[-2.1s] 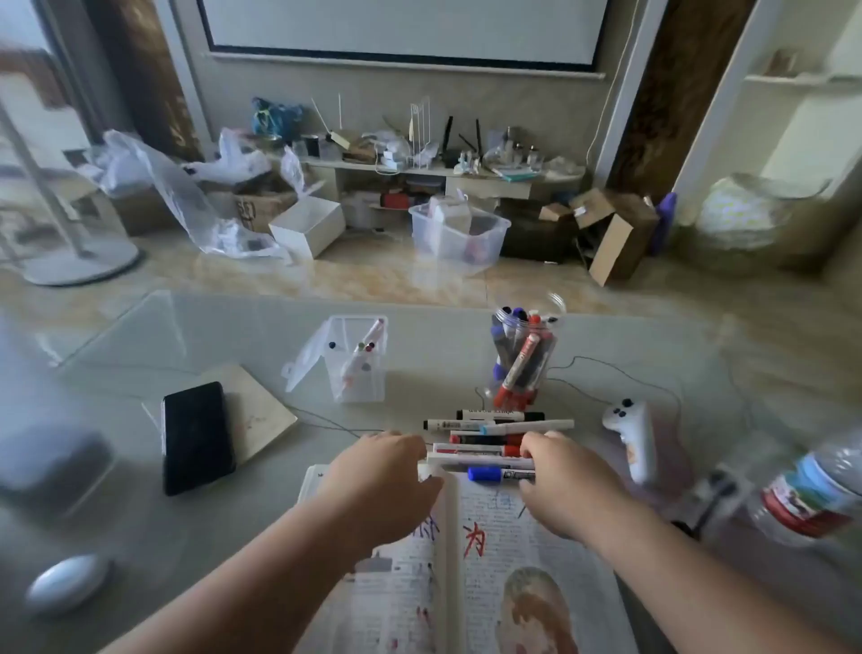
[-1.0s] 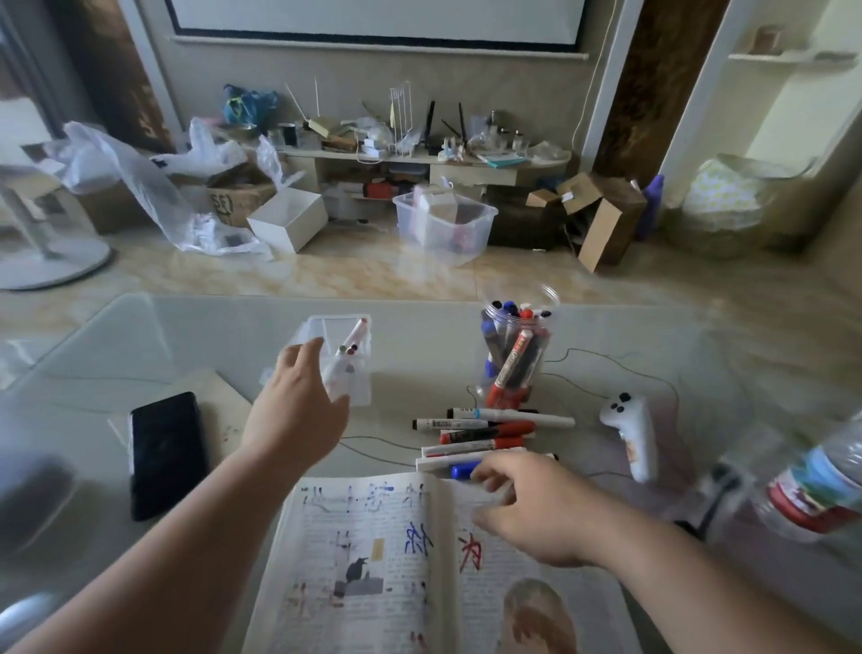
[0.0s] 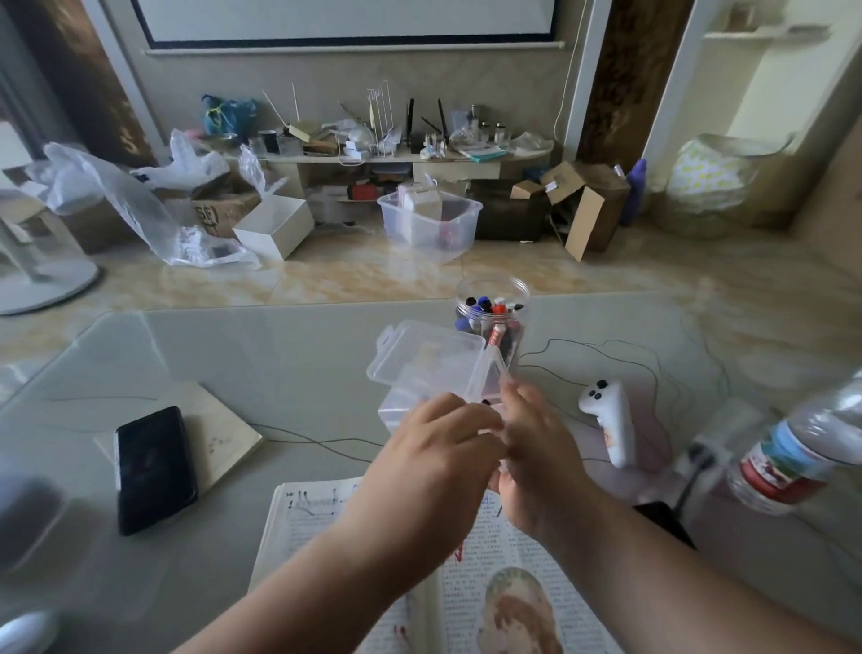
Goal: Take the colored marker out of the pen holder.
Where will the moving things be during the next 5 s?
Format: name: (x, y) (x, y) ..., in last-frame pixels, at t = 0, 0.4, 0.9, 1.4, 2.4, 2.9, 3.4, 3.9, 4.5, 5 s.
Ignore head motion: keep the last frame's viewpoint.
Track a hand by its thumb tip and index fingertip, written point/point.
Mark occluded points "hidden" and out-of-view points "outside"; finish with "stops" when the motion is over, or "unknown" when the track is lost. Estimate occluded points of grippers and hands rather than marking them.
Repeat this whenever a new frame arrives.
clear plastic pen box with hinged lid: (434, 378) (463, 374) (480, 387) (442, 386) (399, 437) (336, 392) (322, 386) stops
thin white marker with pink band: hidden hidden hidden hidden (505, 405) (491, 451) (489, 451) (486, 479) (484, 489) (479, 497)
thin white marker with green band: hidden hidden hidden hidden (499, 418) (489, 467) (482, 457) (485, 502) stops
thin white marker with black band: hidden hidden hidden hidden hidden hidden hidden (495, 460) (493, 478) (492, 479)
thin white marker with orange band: hidden hidden hidden hidden hidden hidden hidden (493, 447) (482, 465) (486, 466)
left hand: (488, 452)/(499, 463) (432, 404)/(377, 335) (462, 436)/(418, 340) (433, 434)/(403, 327) (378, 470)/(396, 424) (323, 440)/(337, 400) (312, 442)/(298, 451) (452, 542)/(433, 466) (452, 503)/(433, 467) (428, 502)/(426, 518)
right hand: (505, 379)/(488, 378) (497, 373)/(472, 360) (469, 402)/(456, 403) (476, 406)/(476, 417) (505, 362)/(517, 375) (497, 426)/(510, 437) (499, 429)/(505, 448) (494, 489)/(508, 443) (500, 484)/(523, 465) (520, 495)/(525, 515)

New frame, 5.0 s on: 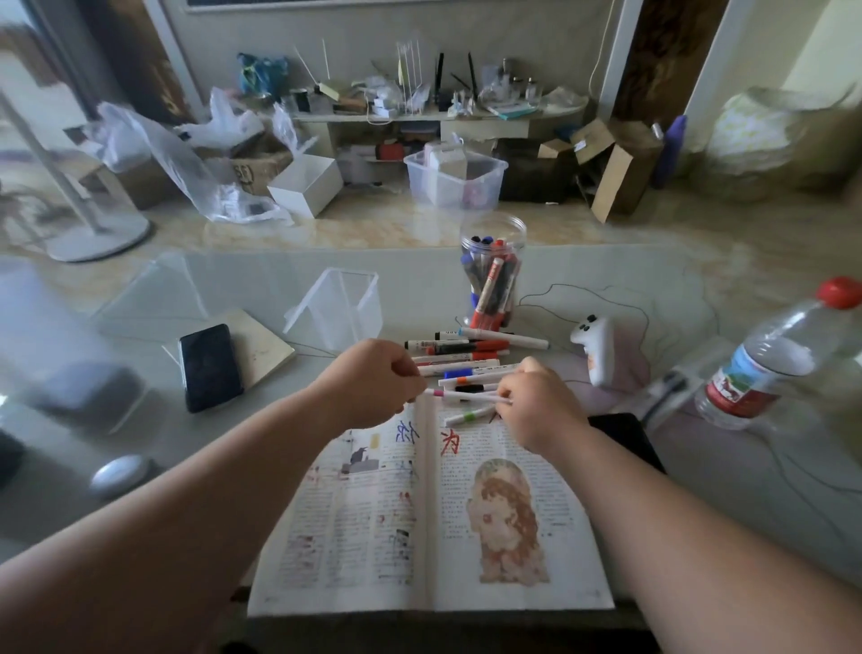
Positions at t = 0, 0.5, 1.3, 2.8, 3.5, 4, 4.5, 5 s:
thin white marker with pink band: (469, 396) (441, 429) (507, 349) (506, 408) (505, 414) (507, 413) (510, 410) (515, 411)
left hand: (421, 381)/(419, 392) (402, 412)/(398, 408) (473, 363)/(486, 374) (436, 445)/(451, 409) (437, 453)/(448, 407) stops
right hand: (503, 396)/(505, 411) (481, 413)/(483, 430) (494, 339)/(496, 351) (478, 416)/(485, 421) (476, 419)/(483, 425) (479, 424)/(487, 429) (483, 425)/(491, 429) (488, 421)/(494, 427)

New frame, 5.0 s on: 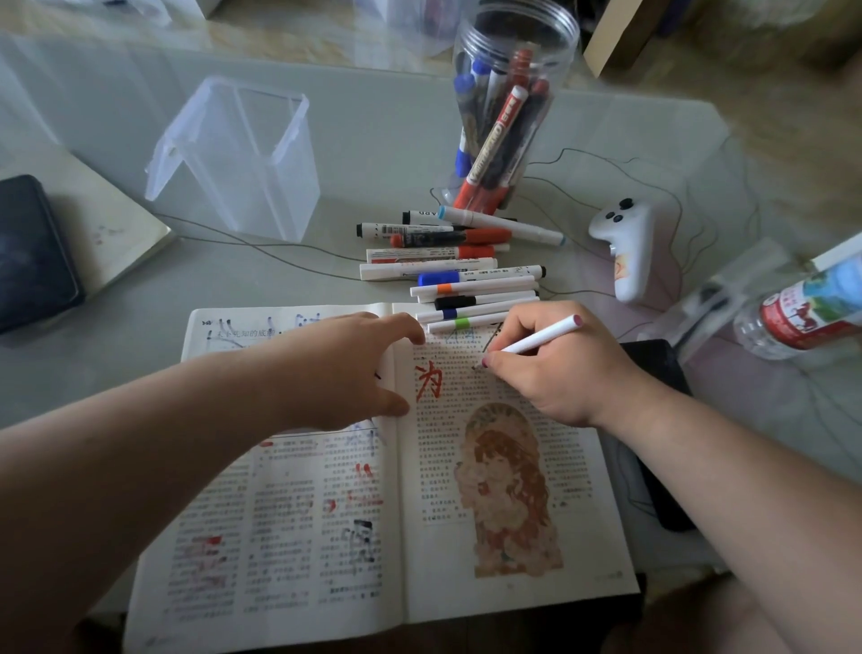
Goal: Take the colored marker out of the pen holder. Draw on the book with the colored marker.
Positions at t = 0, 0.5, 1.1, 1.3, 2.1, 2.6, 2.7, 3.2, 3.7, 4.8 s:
thin white marker with pink band: (529, 342) (556, 317) (585, 388) (597, 433) (568, 433) (534, 391) (535, 368) (523, 318) hidden hidden
left hand: (412, 400)/(429, 331) (406, 382)/(428, 335) (452, 474)/(449, 457) (475, 499)/(473, 481) (498, 514)/(493, 502) (492, 472)/(472, 474) (493, 452)/(470, 450) (477, 343)/(461, 349) outside outside
right hand: (488, 355)/(498, 365) (501, 343)/(516, 348) (553, 390)/(556, 399) (559, 444)/(563, 447) (533, 456)/(536, 456) (492, 397)/(503, 430) (494, 370)/(502, 408) (495, 306)/(493, 339) unknown

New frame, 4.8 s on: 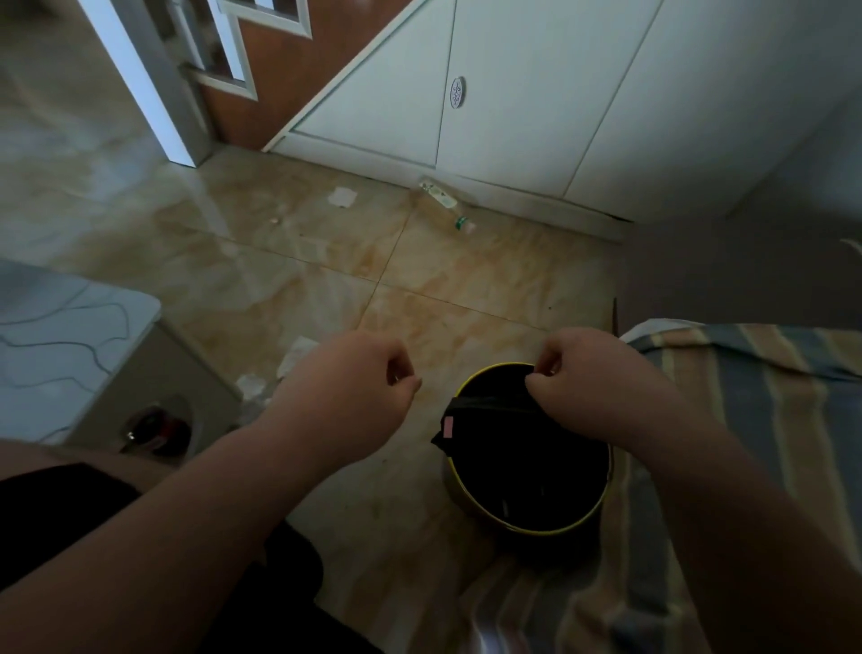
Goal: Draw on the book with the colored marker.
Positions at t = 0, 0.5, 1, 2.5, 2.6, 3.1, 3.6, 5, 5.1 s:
left hand: (419, 369)/(415, 378) (56, 347)/(41, 368) unknown
right hand: (529, 374)/(538, 380) (117, 344)/(147, 344) outside outside outside outside outside outside outside

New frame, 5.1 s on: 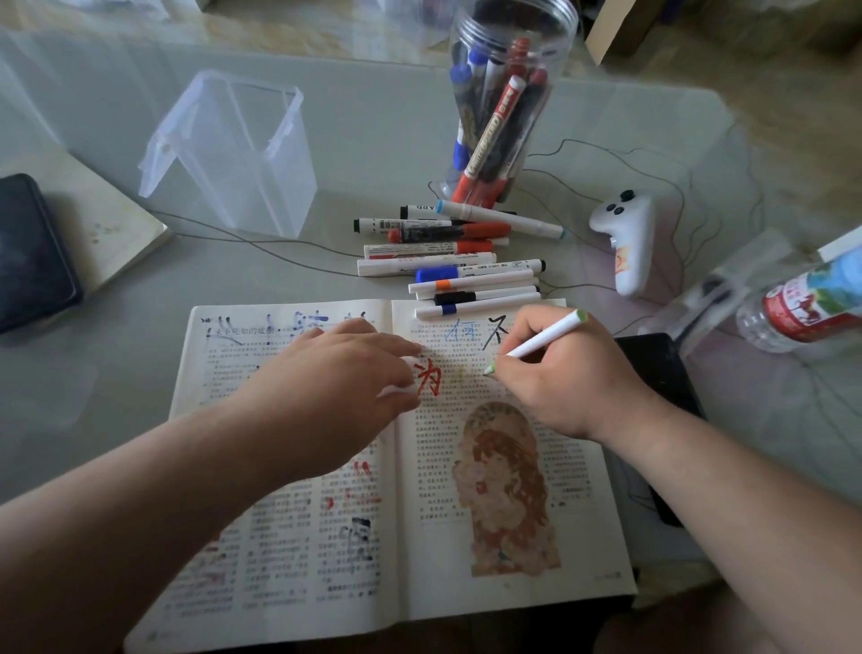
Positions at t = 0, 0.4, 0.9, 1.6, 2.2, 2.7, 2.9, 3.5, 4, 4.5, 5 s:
thin white marker with green band: (535, 342) (535, 346) (571, 305) (544, 314) (513, 310) (366, 219) (304, 114) (265, 184) stops
thin white marker with dark blue band: (475, 306) (475, 306) (475, 306) (475, 306) (475, 306) (475, 306) (475, 306) (475, 306) (475, 306) (469, 318) (532, 385)
left hand: (429, 387)/(415, 410) (430, 386)/(419, 409) (446, 369)/(433, 385) (465, 367)/(456, 382) (449, 356)/(400, 399) (159, 165)/(155, 206) (50, 75)/(58, 157) (182, 161)/(173, 216) (325, 284)/(310, 313) (358, 318)/(330, 348) (465, 412)/(473, 405)
right hand: (501, 361)/(513, 369) (492, 359)/(502, 368) (517, 321)/(524, 332) (492, 324)/(494, 338) (439, 303)/(457, 337) (367, 167)/(345, 169) (271, 45)/(253, 39) (386, 218)/(384, 205) (492, 305)/(483, 305) (493, 311)/(481, 306) (502, 404)/(511, 413)

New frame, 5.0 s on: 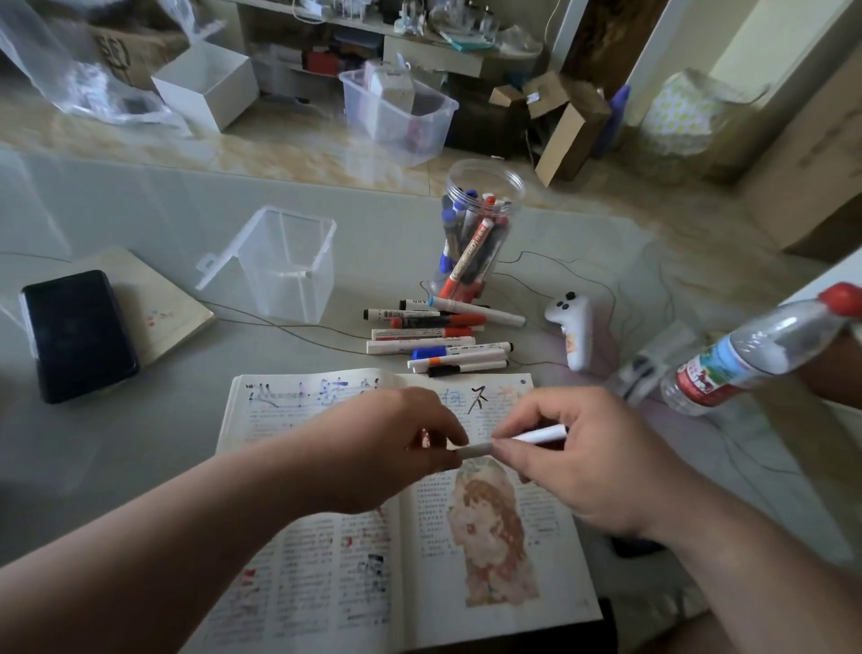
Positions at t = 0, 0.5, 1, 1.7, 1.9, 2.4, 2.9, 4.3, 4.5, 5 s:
thin white marker with dark blue band: (509, 441) (512, 395) (539, 395) (551, 394) (540, 412) (531, 418) (527, 421) (541, 418) (545, 406) (536, 384)
left hand: (464, 453)/(468, 450) (479, 426)/(483, 459) (489, 419)/(479, 465) (450, 444)/(438, 458) (442, 448)/(433, 460) (438, 453)/(425, 470) (433, 454)/(421, 470) (435, 455)/(427, 471) (445, 443)/(433, 454) (463, 400)/(460, 423)
right hand: (491, 444)/(497, 449) (478, 408)/(483, 427) (529, 392)/(513, 409) (534, 395)/(531, 400) (515, 417)/(520, 420) (505, 417)/(512, 426) (500, 422)/(507, 433) (515, 424)/(528, 433) (525, 415)/(528, 422) (509, 381)/(505, 385)

